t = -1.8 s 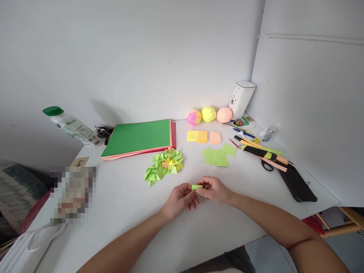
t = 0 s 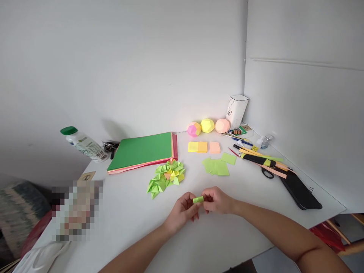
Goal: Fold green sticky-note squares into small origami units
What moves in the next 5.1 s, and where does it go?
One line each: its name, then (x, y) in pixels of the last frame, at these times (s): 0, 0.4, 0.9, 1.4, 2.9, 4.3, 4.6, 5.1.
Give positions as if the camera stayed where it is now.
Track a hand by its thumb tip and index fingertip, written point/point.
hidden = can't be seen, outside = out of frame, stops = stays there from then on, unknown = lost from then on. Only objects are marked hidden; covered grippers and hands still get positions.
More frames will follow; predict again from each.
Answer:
left hand: (200, 201)/(195, 205) (196, 196)/(194, 204) (194, 194)/(194, 198) (197, 197)/(200, 193) (197, 202)/(200, 193) (199, 207)/(200, 192) (199, 206)/(199, 191) (198, 199)/(196, 203)
right hand: (203, 206)/(206, 207) (201, 204)/(206, 206) (202, 200)/(201, 202) (200, 202)/(198, 203) (201, 206)/(203, 202) (207, 200)/(208, 202) (203, 204)/(205, 204) (201, 200)/(205, 206)

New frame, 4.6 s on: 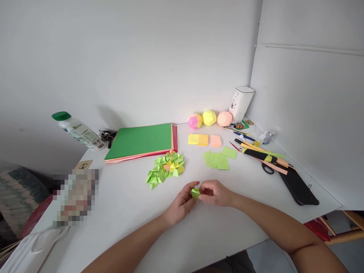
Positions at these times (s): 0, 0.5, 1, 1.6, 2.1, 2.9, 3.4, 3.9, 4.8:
left hand: (199, 199)/(199, 184) (198, 192)/(196, 195) (199, 192)/(193, 197) (197, 191)/(193, 194) (197, 192)/(197, 193) (199, 194)/(201, 188) (201, 197)/(201, 188) (198, 194)/(199, 187) (194, 190)/(197, 188)
right hand: (203, 196)/(205, 197) (200, 192)/(204, 198) (203, 196)/(201, 195) (200, 200)/(202, 195) (202, 196)/(197, 198) (199, 193)/(202, 191) (202, 197)/(200, 186) (203, 195)/(201, 186) (201, 190)/(198, 190)

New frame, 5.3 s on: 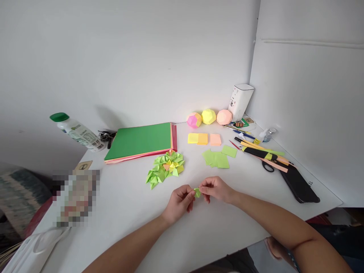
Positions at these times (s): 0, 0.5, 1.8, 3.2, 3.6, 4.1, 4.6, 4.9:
green folded origami unit: (197, 193) (197, 193) (197, 181) (186, 150) stops
left hand: (196, 190)/(193, 199) (196, 189)/(197, 194) (193, 188)/(194, 185) (205, 220)/(211, 194) stops
right hand: (200, 188)/(201, 193) (200, 188)/(200, 189) (203, 178)/(204, 179) (210, 162)/(210, 156) (212, 162)/(210, 160) (229, 153)/(229, 154) (231, 155)/(228, 155) (232, 154)/(230, 156)

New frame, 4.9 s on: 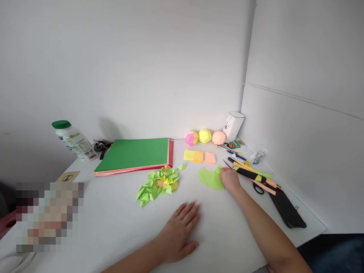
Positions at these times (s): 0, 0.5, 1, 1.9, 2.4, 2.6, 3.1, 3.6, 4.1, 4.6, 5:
green sticky-note square: hidden hidden hidden (218, 183) (218, 183) (215, 182) (207, 183) (186, 201) (188, 206) stops
right hand: (224, 173)/(222, 175) (221, 173)/(222, 175) (220, 172)/(221, 175) (222, 172)/(221, 174) (217, 190)/(218, 183) (219, 191)/(220, 189) (213, 177)/(213, 183) (197, 201)/(201, 211) (193, 216)/(191, 212) (193, 205)/(195, 206) (193, 205)/(194, 206)

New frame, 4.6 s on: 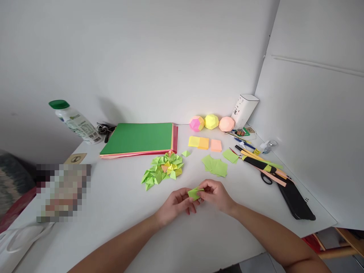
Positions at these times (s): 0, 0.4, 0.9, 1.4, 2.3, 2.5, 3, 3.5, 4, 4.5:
green sticky-note square: (195, 194) (195, 194) (195, 194) (195, 194) (195, 195) (195, 197) (194, 196) (195, 195) (193, 194) (199, 185)
left hand: (194, 196)/(198, 199) (195, 196)/(197, 200) (195, 195)/(197, 199) (195, 196)/(196, 200) (196, 200)/(197, 202) (196, 202)/(195, 207) (197, 203)/(194, 211) (198, 203)/(190, 213) (197, 202)/(191, 207) (192, 196)/(189, 201)
right hand: (198, 193)/(200, 193) (197, 193)/(199, 193) (197, 192)/(200, 195) (198, 191)/(200, 195) (198, 192)/(199, 196) (197, 194)/(199, 199) (197, 199)/(197, 199) (201, 204)/(201, 204) (198, 199)/(197, 198) (202, 191)/(203, 194)

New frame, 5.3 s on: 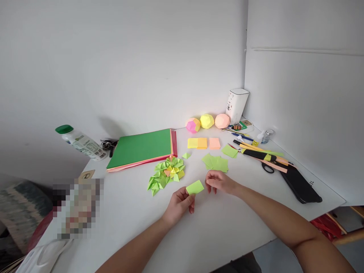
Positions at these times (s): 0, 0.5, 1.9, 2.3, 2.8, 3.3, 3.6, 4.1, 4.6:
green sticky-note square: (195, 187) (198, 188) (196, 188) (195, 191) (198, 191) (199, 193) (200, 196) (197, 194) (194, 189)
left hand: (196, 194)/(192, 199) (197, 195)/(191, 200) (196, 191)/(194, 192) (196, 190)/(193, 191) (197, 194)/(196, 187) (199, 196)/(198, 185) (198, 195)/(201, 198) (197, 192)/(200, 197) (193, 187)/(195, 196)
right hand: (206, 185)/(207, 186) (201, 193)/(205, 194) (202, 187)/(197, 189) (201, 190)/(196, 189) (201, 194)/(196, 188) (201, 186)/(200, 189) (203, 187)/(201, 189) (204, 189)/(199, 191) (200, 202)/(196, 196)

